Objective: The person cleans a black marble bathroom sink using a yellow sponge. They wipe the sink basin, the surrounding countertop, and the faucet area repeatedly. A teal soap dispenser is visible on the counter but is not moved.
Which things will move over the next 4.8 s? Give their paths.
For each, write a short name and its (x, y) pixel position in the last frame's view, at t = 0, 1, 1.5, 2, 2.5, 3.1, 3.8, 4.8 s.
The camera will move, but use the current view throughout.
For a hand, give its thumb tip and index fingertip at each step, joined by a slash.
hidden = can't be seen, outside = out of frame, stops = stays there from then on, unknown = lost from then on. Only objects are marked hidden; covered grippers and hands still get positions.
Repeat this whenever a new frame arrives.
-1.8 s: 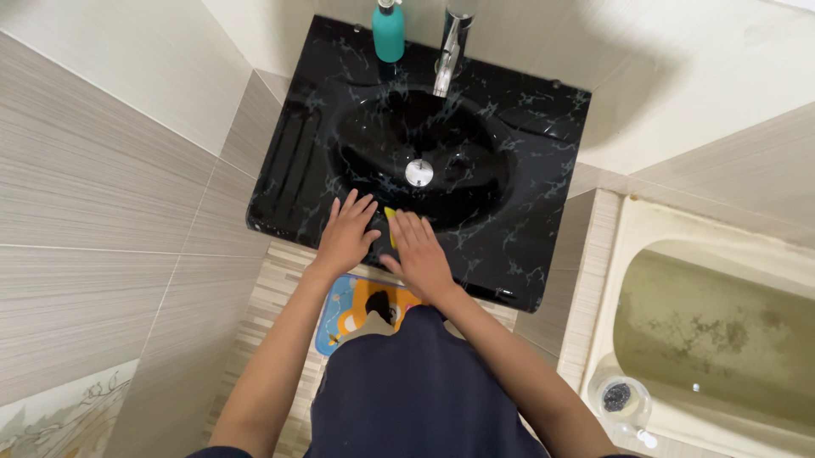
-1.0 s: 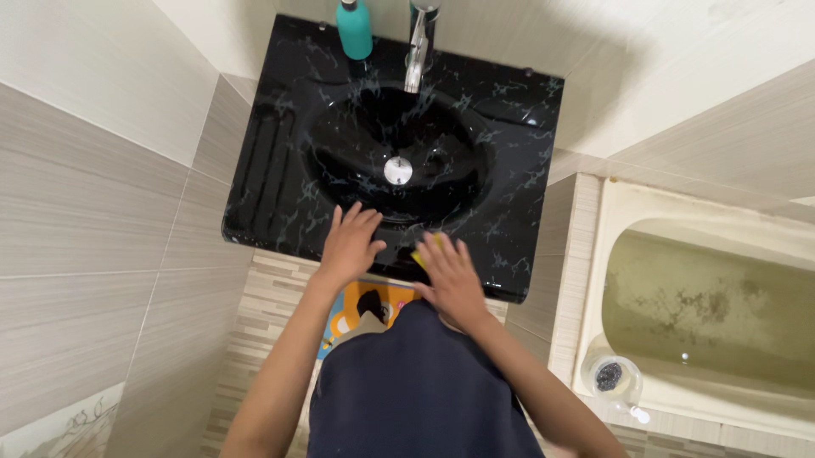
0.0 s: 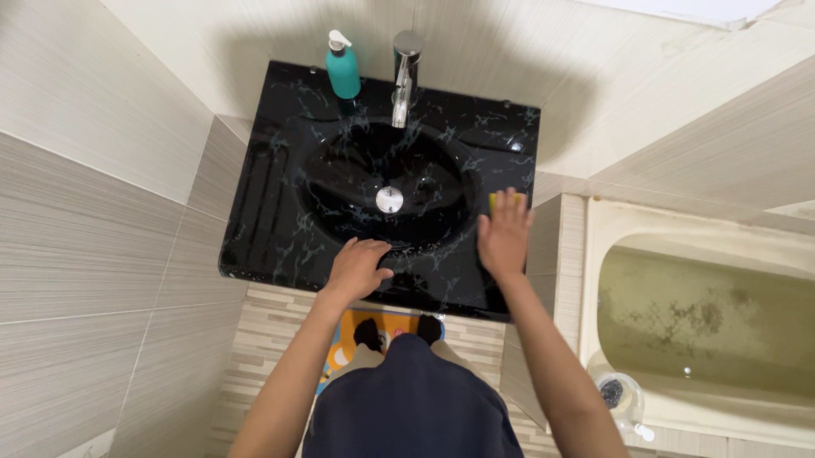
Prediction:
yellow sponge: (507, 206) (463, 260) (460, 228) (484, 204) (501, 250) (483, 254) (511, 251) (475, 251)
right hand: (482, 219)/(502, 193) (441, 280)/(453, 247) (438, 246)/(450, 218) (457, 219)/(475, 193) (472, 266)/(492, 238) (456, 289)/(469, 245) (486, 289)/(493, 250) (485, 266)/(481, 249)

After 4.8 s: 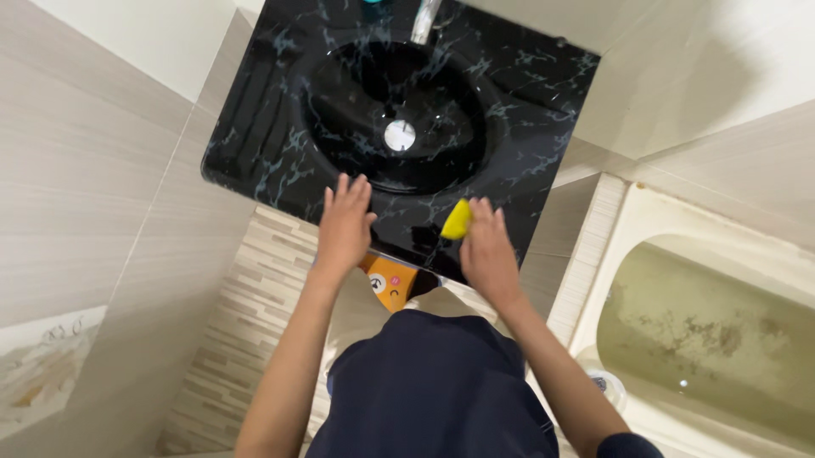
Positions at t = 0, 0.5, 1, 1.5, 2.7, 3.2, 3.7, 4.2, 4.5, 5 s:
yellow sponge: (461, 220) (465, 175) (533, 79) (565, 98) (463, 106) (557, 84) (498, 150) (418, 132) (380, 64) (307, 44)
left hand: (371, 215)/(366, 183) (391, 227)/(393, 195) (394, 222)/(394, 192) (396, 220)/(396, 189) (392, 221)/(390, 189) (395, 224)/(392, 196) (395, 219)/(391, 190) (349, 213)/(340, 178) (310, 200)/(294, 158) (301, 193)/(279, 149)
right hand: (468, 239)/(468, 219) (453, 187)/(469, 150) (498, 87)/(548, 62) (527, 97)/(581, 84) (439, 128)/(468, 93) (528, 89)/(570, 66) (474, 173)/(495, 135) (413, 163)/(412, 121) (360, 98)/(373, 50) (291, 84)/(293, 35)

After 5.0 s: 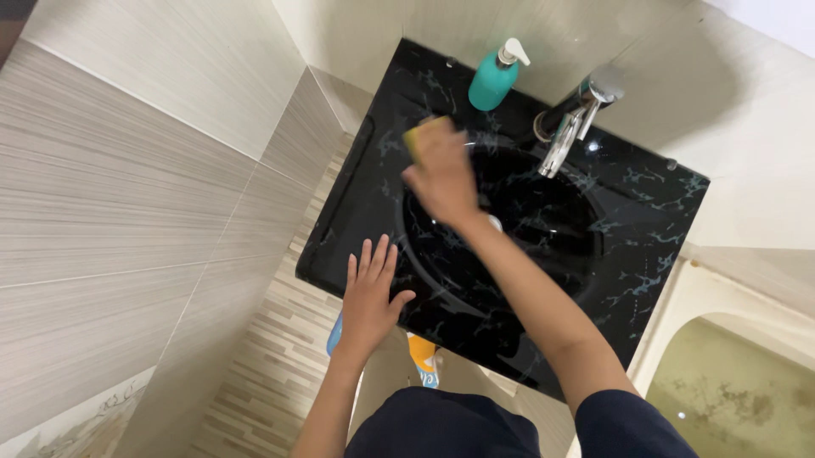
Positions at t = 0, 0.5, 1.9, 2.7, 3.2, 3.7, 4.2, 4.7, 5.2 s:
yellow sponge: (429, 139) (367, 129) (452, 184) (430, 210) (548, 244) (543, 336) (495, 326) (424, 300) (489, 319)
left hand: (412, 295)/(392, 247) (413, 288)/(388, 239) (407, 285)/(380, 243) (409, 289)/(381, 245) (408, 285)/(379, 246) (458, 331)/(432, 295) (486, 347)/(481, 317) (473, 327)/(434, 285) (532, 364)/(507, 311)
right hand: (406, 176)/(417, 130) (357, 161)/(357, 119) (420, 195)/(461, 165) (406, 236)/(431, 196) (520, 275)/(524, 243) (521, 376)/(524, 333) (496, 339)/(509, 293) (573, 329)/(590, 299) (565, 327)/(573, 300)

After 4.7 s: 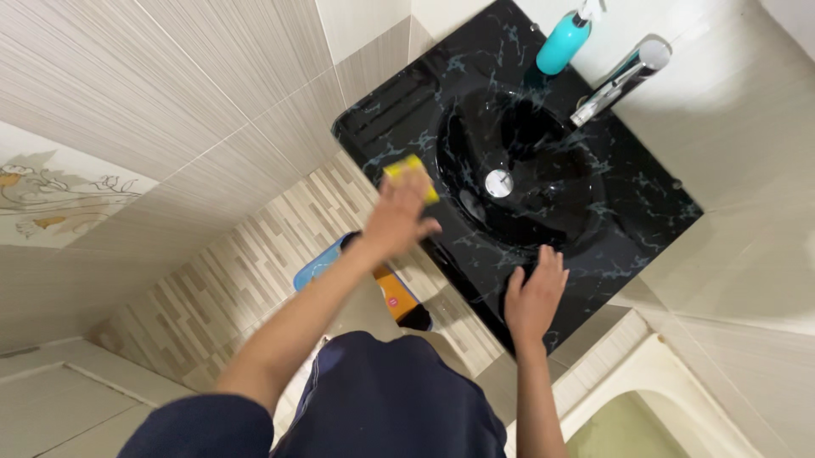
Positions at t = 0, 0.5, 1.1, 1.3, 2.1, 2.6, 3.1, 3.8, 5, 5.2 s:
yellow sponge: (411, 181) (456, 222) (434, 172) (414, 199) (394, 183) (435, 164) (389, 128) (395, 156) (514, 261) (459, 222)
left hand: (439, 226)/(425, 173) (473, 276)/(474, 225) (462, 215)/(451, 170) (441, 238)/(427, 192) (426, 209)/(405, 174) (464, 201)/(455, 162) (420, 163)/(406, 121) (424, 195)/(413, 151) (521, 323)/(533, 274) (460, 286)/(475, 239)
right hand: (521, 266)/(548, 243) (515, 263)/(533, 248) (517, 263)/(534, 246) (515, 262)/(532, 246) (514, 258)/(527, 243) (518, 252)/(527, 241) (514, 255)/(519, 247) (519, 253)/(525, 246) (573, 292)/(582, 278) (578, 316)/(588, 304)

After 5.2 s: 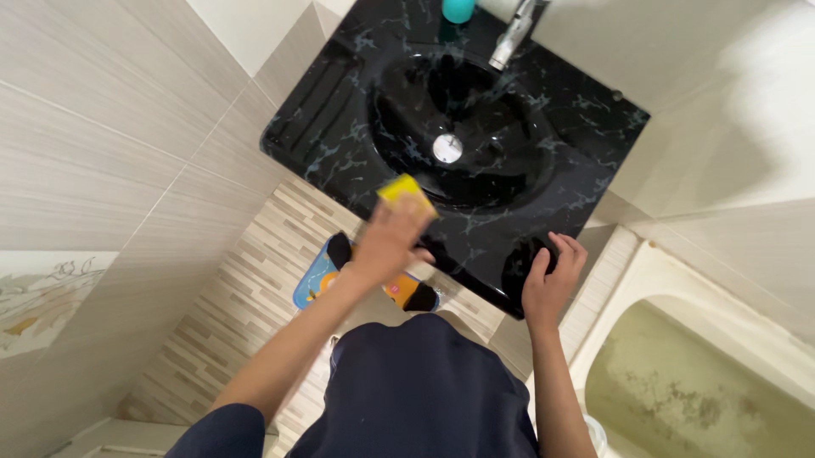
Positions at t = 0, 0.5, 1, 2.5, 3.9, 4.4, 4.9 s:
yellow sponge: (407, 200) (478, 222) (423, 187) (560, 221) (576, 186) (531, 226) (547, 151)
left hand: (429, 261)/(428, 211) (494, 288)/(498, 235) (458, 240)/(453, 191) (426, 204)/(420, 188) (429, 215)/(423, 185) (425, 217)/(420, 186) (424, 220)/(418, 188)
right hand: (545, 249)/(551, 235) (540, 250)/(546, 236) (525, 250)/(527, 237) (504, 234)/(552, 207) (518, 195)/(567, 173) (475, 245)/(522, 214) (489, 169)/(536, 143)

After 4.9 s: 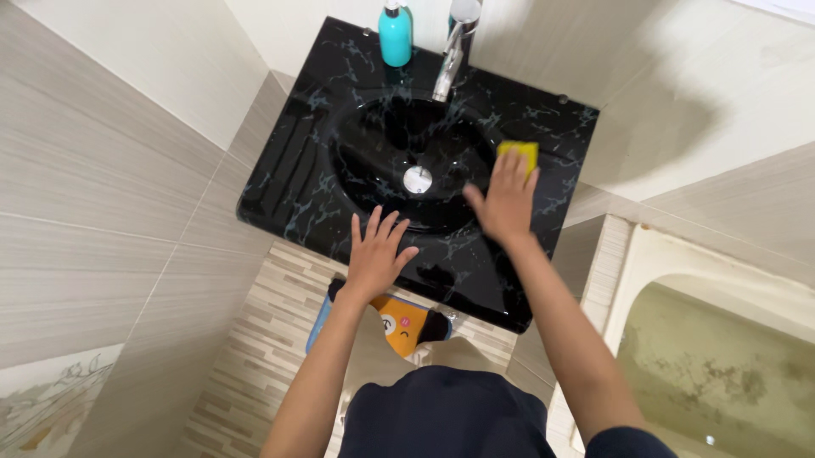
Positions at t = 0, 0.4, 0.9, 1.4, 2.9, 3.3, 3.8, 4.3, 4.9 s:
yellow sponge: (517, 160) (580, 151) (506, 132) (577, 114) (572, 127) (508, 136) (542, 111) (467, 126) (400, 87)
left hand: (415, 250)/(404, 221) (415, 247)/(404, 218) (414, 247)/(401, 215) (415, 243)/(402, 212) (415, 243)/(405, 212) (416, 244)/(406, 213) (413, 244)/(404, 214) (404, 247)/(394, 210) (365, 240)/(342, 197)
right hand: (467, 188)/(506, 155) (526, 169)/(575, 145) (462, 164)/(495, 127) (518, 118)/(569, 102) (522, 143)/(558, 119) (471, 170)/(494, 138) (495, 141)/(529, 107) (440, 174)/(456, 128) (370, 125)/(388, 83)

